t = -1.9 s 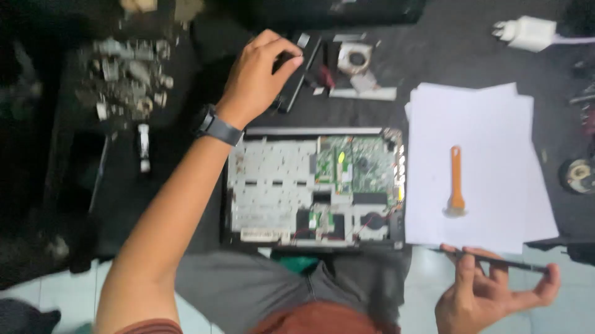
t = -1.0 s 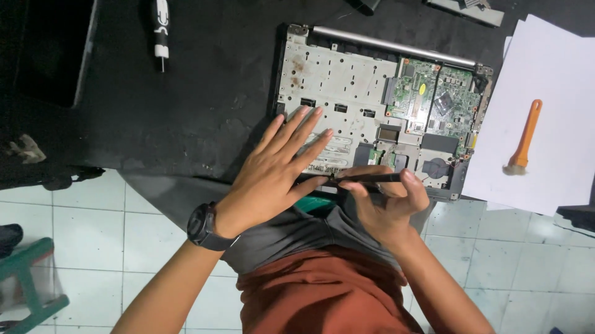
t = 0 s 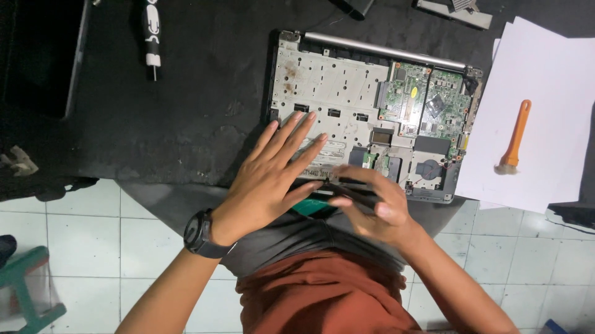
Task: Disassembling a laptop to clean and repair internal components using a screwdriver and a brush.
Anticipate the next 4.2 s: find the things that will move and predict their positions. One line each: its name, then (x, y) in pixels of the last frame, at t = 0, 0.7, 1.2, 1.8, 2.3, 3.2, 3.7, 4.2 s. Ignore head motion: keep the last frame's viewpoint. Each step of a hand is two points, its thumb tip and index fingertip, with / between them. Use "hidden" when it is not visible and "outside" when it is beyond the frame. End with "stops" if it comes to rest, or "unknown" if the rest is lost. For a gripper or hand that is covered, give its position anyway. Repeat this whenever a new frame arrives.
black screwdriver: (355, 194) (353, 194) (356, 194) (359, 202) (365, 199) (488, 188) (510, 199) (509, 197)
left hand: (322, 185)/(329, 136) (322, 186)/(330, 136) (323, 186)/(331, 137) (321, 184)/(331, 137) (319, 182)/(331, 137) (337, 185)/(328, 182) (339, 188)/(334, 187) (338, 190)/(334, 187)
right hand: (333, 201)/(378, 205) (339, 192)/(375, 201) (347, 193)/(381, 196) (337, 198)/(379, 211) (345, 195)/(392, 206) (431, 186)/(527, 187) (456, 198)/(537, 198) (459, 197)/(536, 197)

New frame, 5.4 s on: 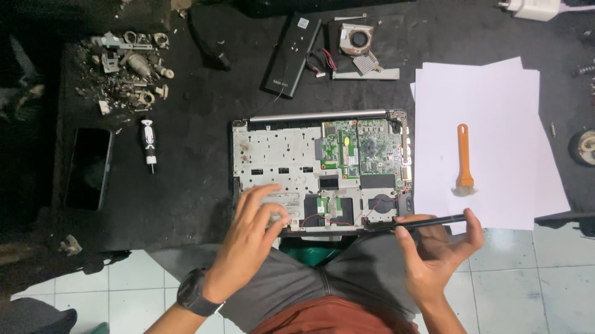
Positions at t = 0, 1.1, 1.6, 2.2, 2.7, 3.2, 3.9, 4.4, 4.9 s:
black screwdriver: (428, 222) (488, 226) (431, 158) (416, 154) stops
left hand: (285, 220)/(283, 220) (308, 26)/(306, 9) (298, 131)/(303, 121) (295, 168)/(298, 164) (271, 197)/(277, 184) (389, 220)/(397, 202) (408, 216)/(408, 191) stops
right hand: (402, 228)/(458, 216) (463, 225)/(539, 221) (429, 181)/(448, 131) (364, 245)/(370, 215) (309, 297)/(295, 299) (410, 198)/(413, 187) (405, 202)/(411, 189) stops

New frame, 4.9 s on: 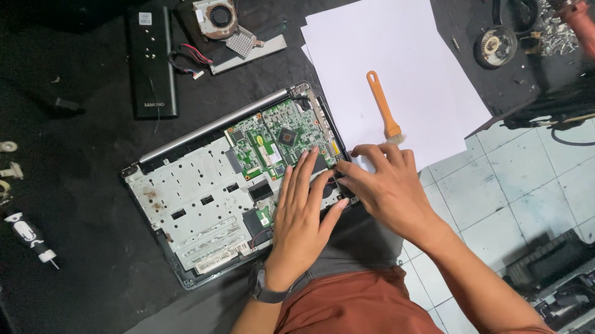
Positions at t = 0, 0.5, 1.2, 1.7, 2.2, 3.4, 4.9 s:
orange-handled brush: (383, 108) (383, 108) (383, 108) (383, 107) (373, 158) (390, 195) (348, 195)
wide black L-shaped speaker: (344, 182) (344, 182) (340, 185) (291, 178) (320, 178) (291, 170) (283, 194)
left hand: (346, 201)/(334, 172) (329, 192)/(331, 172) (322, 211)/(328, 176) (300, 201)/(295, 172) (317, 205)/(315, 178) (295, 198)/(295, 184) (279, 216)/(269, 163)
right hand: (342, 180)/(338, 166) (335, 194)/(357, 185) (329, 198)/(348, 186) (379, 111)/(399, 119) (365, 166)/(364, 175) (369, 205)/(364, 197) (331, 199)/(329, 199)

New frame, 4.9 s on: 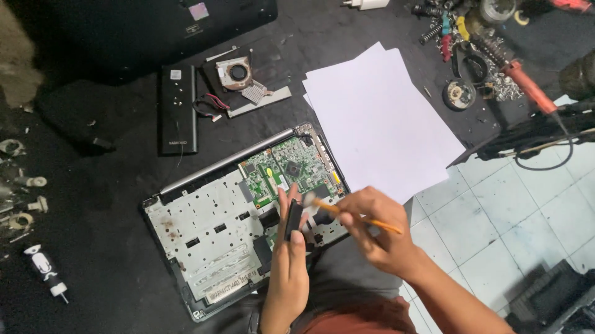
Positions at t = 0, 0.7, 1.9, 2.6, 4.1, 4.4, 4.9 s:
orange-handled brush: (353, 214) (353, 227) (330, 236) (335, 226) (339, 222) (350, 203) (333, 203)
wide black L-shaped speaker: (295, 217) (283, 221) (290, 215) (292, 211) (308, 217) (315, 198) (294, 212)
left hand: (295, 233)/(282, 189) (259, 228)/(274, 191) (309, 234)/(291, 211) (304, 234)/(296, 226) (279, 267)/(267, 240) (233, 304)/(227, 294) (181, 271)/(164, 291)
right hand: (339, 218)/(338, 218) (339, 229)/(340, 231) (326, 228)/(331, 223) (331, 217)/(334, 225) (323, 231)/(333, 235) (335, 205)/(348, 217) (324, 208)/(321, 186)

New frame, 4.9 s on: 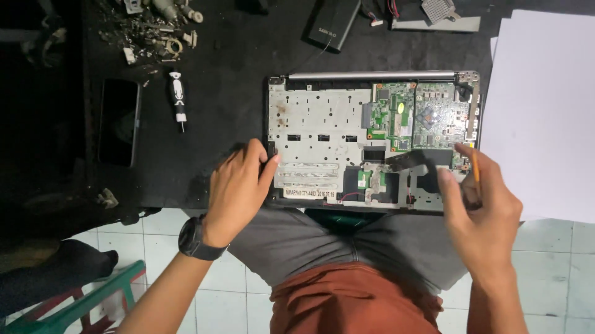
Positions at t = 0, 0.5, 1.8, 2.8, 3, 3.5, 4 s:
orange-handled brush: (476, 170) (495, 189) (351, 206) (389, 200) (416, 178) (424, 159) (357, 221)
slim black L-shaped speaker: hidden (270, 147) (310, 201) (316, 190) (319, 191) (318, 192) (310, 200)
left hand: (277, 157)/(258, 166) (281, 147)/(258, 154) (306, 212)/(297, 213) (283, 191)/(281, 191) (285, 187)/(285, 189) (284, 186)/(284, 187) (307, 186)/(311, 170)
right hand: (449, 172)/(460, 149) (469, 183)/(472, 168) (349, 198)/(348, 201) (380, 192)/(376, 189) (400, 181)/(395, 182) (421, 165)/(407, 174) (345, 210)/(334, 207)

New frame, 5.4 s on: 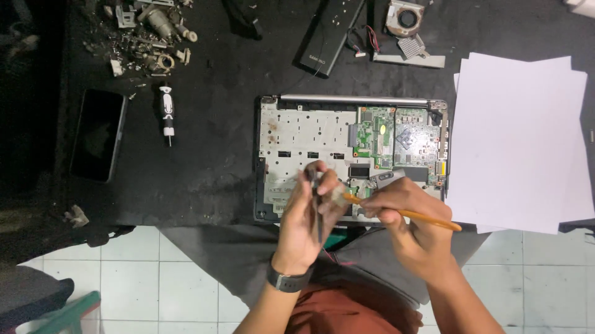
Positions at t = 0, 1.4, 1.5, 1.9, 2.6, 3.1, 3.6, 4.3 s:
orange-handled brush: (400, 212) (393, 219) (408, 191) (489, 161) (411, 184) (431, 180) (412, 217) outside
wide black L-shaped speaker: (390, 177) (390, 177) (390, 177) (390, 177) (388, 176) (403, 172) (380, 208) outside
slim black L-shaped speaker: (317, 199) (326, 195) (336, 207) (325, 205) (308, 203) (300, 190) (355, 201) outside
left hand: (306, 181)/(326, 173) (365, 208)/(377, 242) (366, 211)/(378, 228) (364, 221)/(384, 217) (333, 213)/(346, 207) (318, 197)/(320, 189) (363, 199)/(386, 171) (331, 183)/(335, 147)
right hand: (382, 216)/(365, 207) (407, 202)/(394, 214) (402, 189)/(383, 207) (473, 159)/(439, 179) (402, 187)/(398, 165) (409, 191)/(416, 175) (375, 220)/(397, 209) outside

